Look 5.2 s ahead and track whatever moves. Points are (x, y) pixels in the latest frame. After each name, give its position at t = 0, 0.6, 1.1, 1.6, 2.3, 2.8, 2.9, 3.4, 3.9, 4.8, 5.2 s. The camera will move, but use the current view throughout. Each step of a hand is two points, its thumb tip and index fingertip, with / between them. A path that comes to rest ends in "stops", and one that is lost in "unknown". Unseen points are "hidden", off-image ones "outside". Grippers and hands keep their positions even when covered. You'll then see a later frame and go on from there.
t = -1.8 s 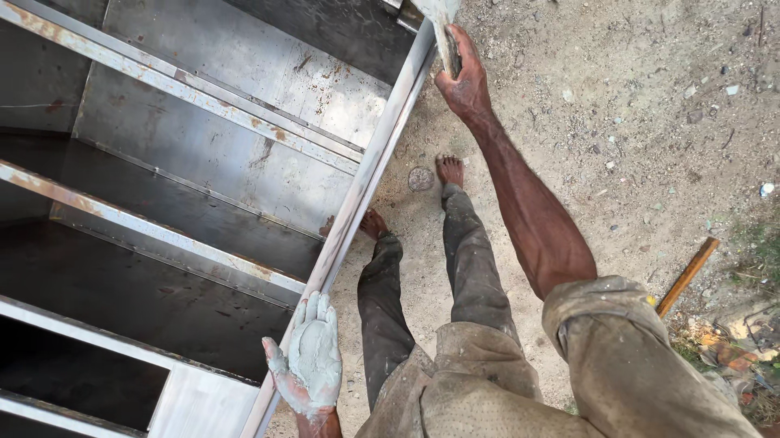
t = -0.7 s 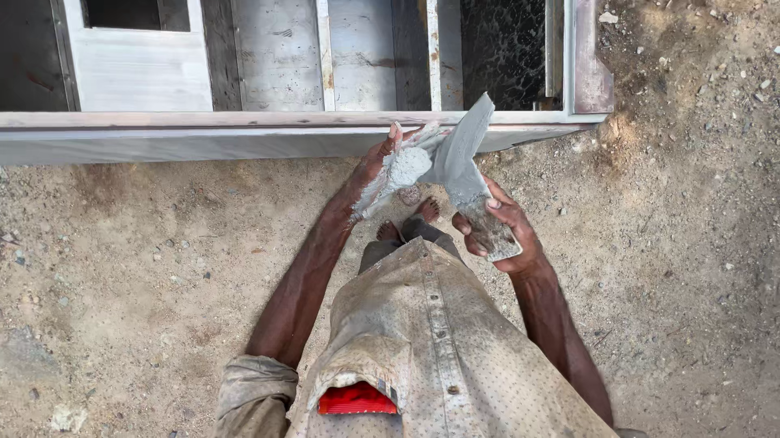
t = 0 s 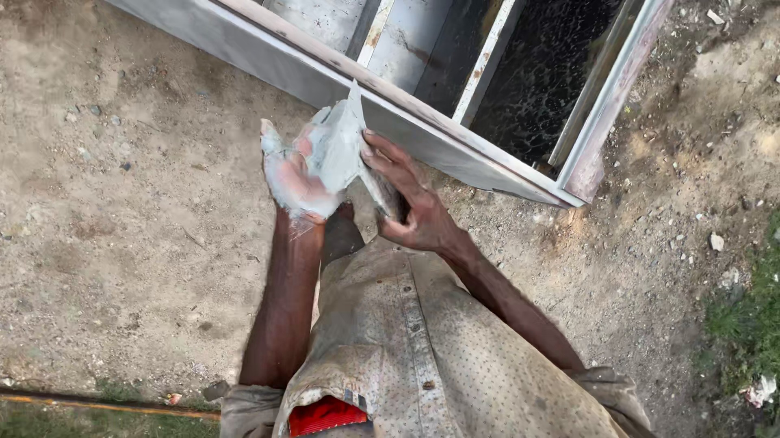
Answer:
T-shaped putty scraper: (363, 161) (440, 182) (505, 157) (527, 90) (520, 94) (500, 76) (501, 75) (501, 84) (512, 60) (493, 90) (498, 52)
lump of grey putty: (327, 152) (381, 195) (390, 262) (461, 286) (501, 276) (509, 270) (510, 268) (512, 265) (512, 261) (509, 267) (505, 260)
left hand: (262, 122)/(322, 107) (344, 175)/(354, 156) (352, 261)/(366, 236) (432, 296)/(439, 270) (472, 287)/(482, 269) (485, 285)/(485, 255) (483, 281)/(488, 254) (486, 277)/(488, 247) (486, 277)/(487, 245) (484, 284)/(485, 251) (478, 275)/(479, 244)
right hand: (381, 223)/(369, 157) (479, 207)/(443, 167) (541, 187)/(507, 155) (565, 64)/(530, 91) (550, 73)/(526, 98) (534, 54)/(508, 78) (535, 54)/(510, 76) (535, 64)/(512, 86) (555, 45)/(524, 64) (526, 73)/(504, 89) (548, 31)/(510, 51)

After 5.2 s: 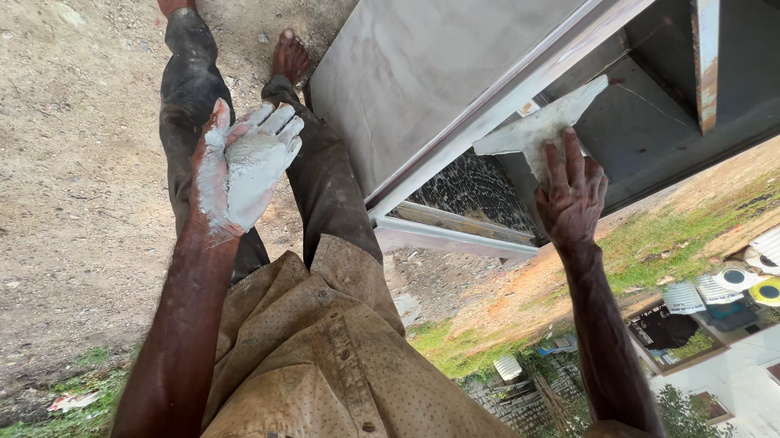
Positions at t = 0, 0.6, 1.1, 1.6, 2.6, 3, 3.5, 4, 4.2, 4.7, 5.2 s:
T-shaped putty scraper: (545, 130) (502, 133) (504, 137) (553, 113) (563, 106) (577, 87) (571, 84) (568, 103) (557, 106) (569, 136) (628, 83)
lump of grey putty: (255, 161) (240, 165) (233, 165) (240, 159) (253, 164) (268, 162) (252, 163) (257, 158) (245, 163) (248, 171) (266, 167)
left hand: (211, 108)/(270, 105) (187, 117)/(257, 110) (182, 117)/(250, 111) (190, 106)/(260, 102) (204, 111)/(267, 110) (227, 112)/(285, 108) (202, 113)/(268, 107) (203, 113)/(269, 107) (187, 124)/(254, 108) (196, 127)/(263, 117) (221, 114)/(281, 115)
right hand: (550, 182)/(548, 145) (514, 174)/(504, 149) (519, 182)/(510, 157) (560, 163)/(562, 128) (574, 154)/(569, 120) (593, 144)/(583, 109) (591, 134)/(580, 105) (586, 161)/(580, 124) (568, 154)/(562, 124) (574, 180)/(566, 147) (630, 131)/(636, 101)

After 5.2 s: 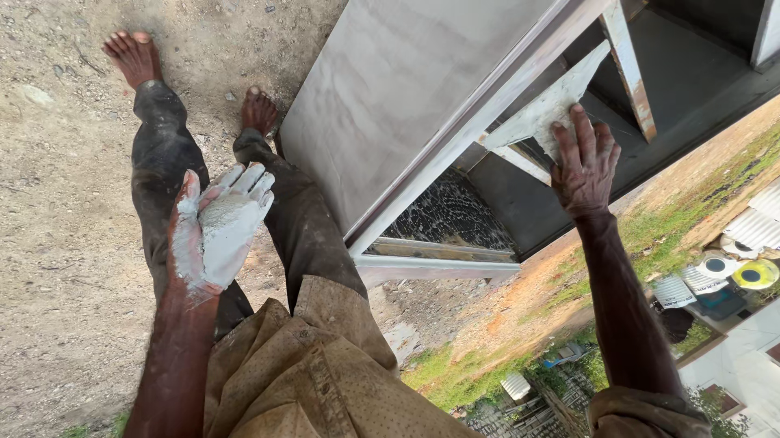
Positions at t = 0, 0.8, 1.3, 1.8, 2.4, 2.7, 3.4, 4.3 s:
T-shaped putty scraper: (551, 112) (542, 92) (569, 86) (555, 76) (593, 95) (551, 86) (565, 133) (359, 158)
lump of grey putty: (228, 220) (248, 219) (266, 209) (245, 210) (254, 209) (259, 208) (263, 211) (277, 43)
left hand: (181, 178)/(240, 172) (209, 177)/(262, 170) (226, 166)/(280, 158) (199, 169)/(255, 161) (210, 169)/(268, 158) (213, 169)/(269, 159) (223, 168)/(276, 160) outside
right hand: (562, 152)/(559, 127) (557, 137)/(547, 109) (589, 141)/(581, 114) (579, 124)/(569, 99) (607, 145)/(598, 104) (580, 132)/(566, 108) (578, 159)/(569, 140) (353, 246)/(373, 165)

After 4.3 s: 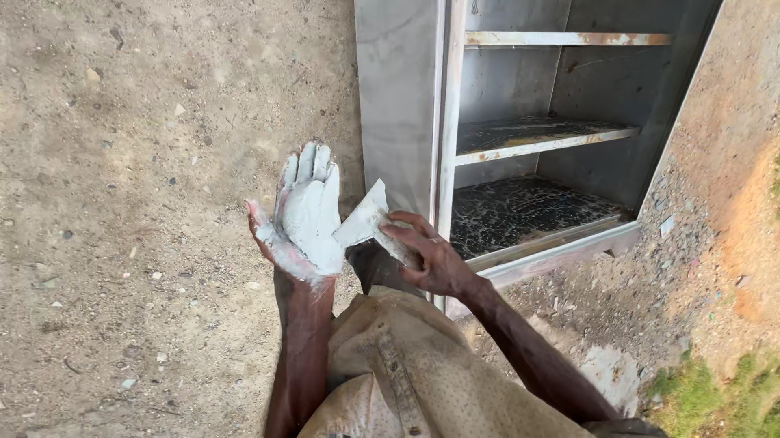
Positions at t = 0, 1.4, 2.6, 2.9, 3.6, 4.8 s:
T-shaped putty scraper: (378, 226) (371, 99) (408, 180) (407, 263) (435, 178) (546, 107)
lump of grey putty: (310, 213) outside outside outside hidden outside
left hand: (240, 207)/(294, 154) outside outside outside/(443, 29) (545, 165)/(507, 210) outside
right hand: (402, 270)/(385, 225) (337, 74)/(368, 109) (392, 148)/(401, 184) (392, 238)/(402, 266) (395, 183)/(424, 180) (556, 158)/(524, 118)

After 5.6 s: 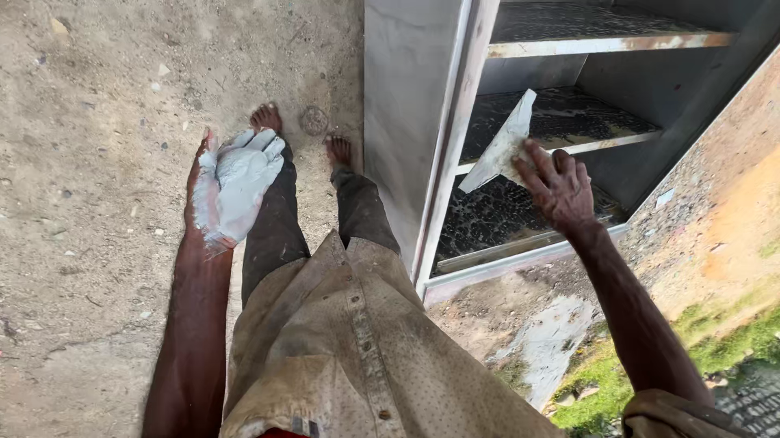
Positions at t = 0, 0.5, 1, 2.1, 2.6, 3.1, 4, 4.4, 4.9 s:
T-shaped putty scraper: (508, 151) (491, 130) (513, 123) (492, 109) (507, 110) (517, 72) (513, 73) (521, 69) (505, 61)
lump of grey putty: (241, 176) (291, 233) (305, 233) (302, 228) (300, 227) (306, 225) (310, 222) (314, 216) (303, 218)
left hand: (201, 144)/(250, 135) (255, 219)/(289, 201) (272, 217)/(302, 202) (268, 222)/(301, 196) (267, 216)/(299, 199) (271, 211)/(306, 192) (277, 207)/(310, 190) (282, 199)/(312, 186) (267, 207)/(302, 187)
right hand: (550, 180)/(516, 158) (522, 147)/(499, 139) (533, 142)/(516, 132) (519, 138)/(498, 123) (552, 132)/(518, 122) (555, 99)/(529, 83) (549, 97)/(524, 84) (556, 96)/(534, 81) (547, 89)/(519, 75)

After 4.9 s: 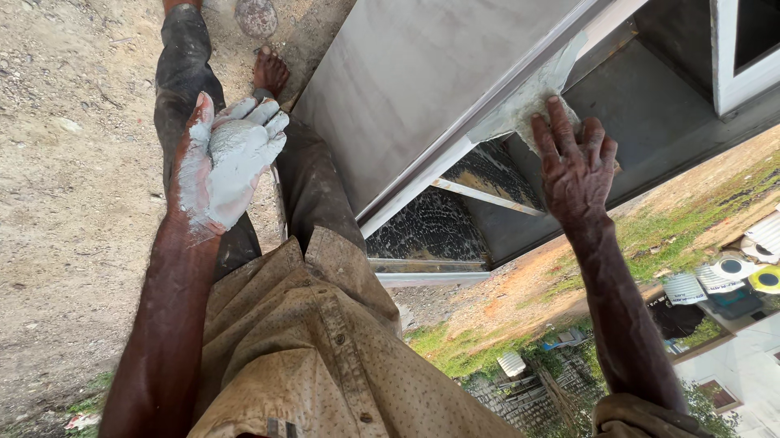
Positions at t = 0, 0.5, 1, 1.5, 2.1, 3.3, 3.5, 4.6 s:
T-shaped putty scraper: (534, 102) (590, 112) (570, 72) (581, 74) (607, 60) (598, 73) (602, 67) (556, 110)
lump of grey putty: (239, 146) (263, 148) (244, 151) (274, 154) (285, 142) (264, 143) (256, 144) (258, 151)
left hand: (194, 102)/(252, 101) (221, 101)/(269, 104) (206, 102)/(257, 107) (240, 110)/(285, 111) (248, 98)/(297, 99) (221, 96)/(275, 98) (211, 99)/(267, 100) (213, 106)/(269, 102)
right hand: (551, 151)/(539, 123) (590, 159)/(590, 129) (584, 103)/(581, 87) (590, 119)/(585, 92) (625, 120)/(621, 81) (614, 129)/(608, 93) (616, 122)/(612, 89) (569, 159)/(562, 130)

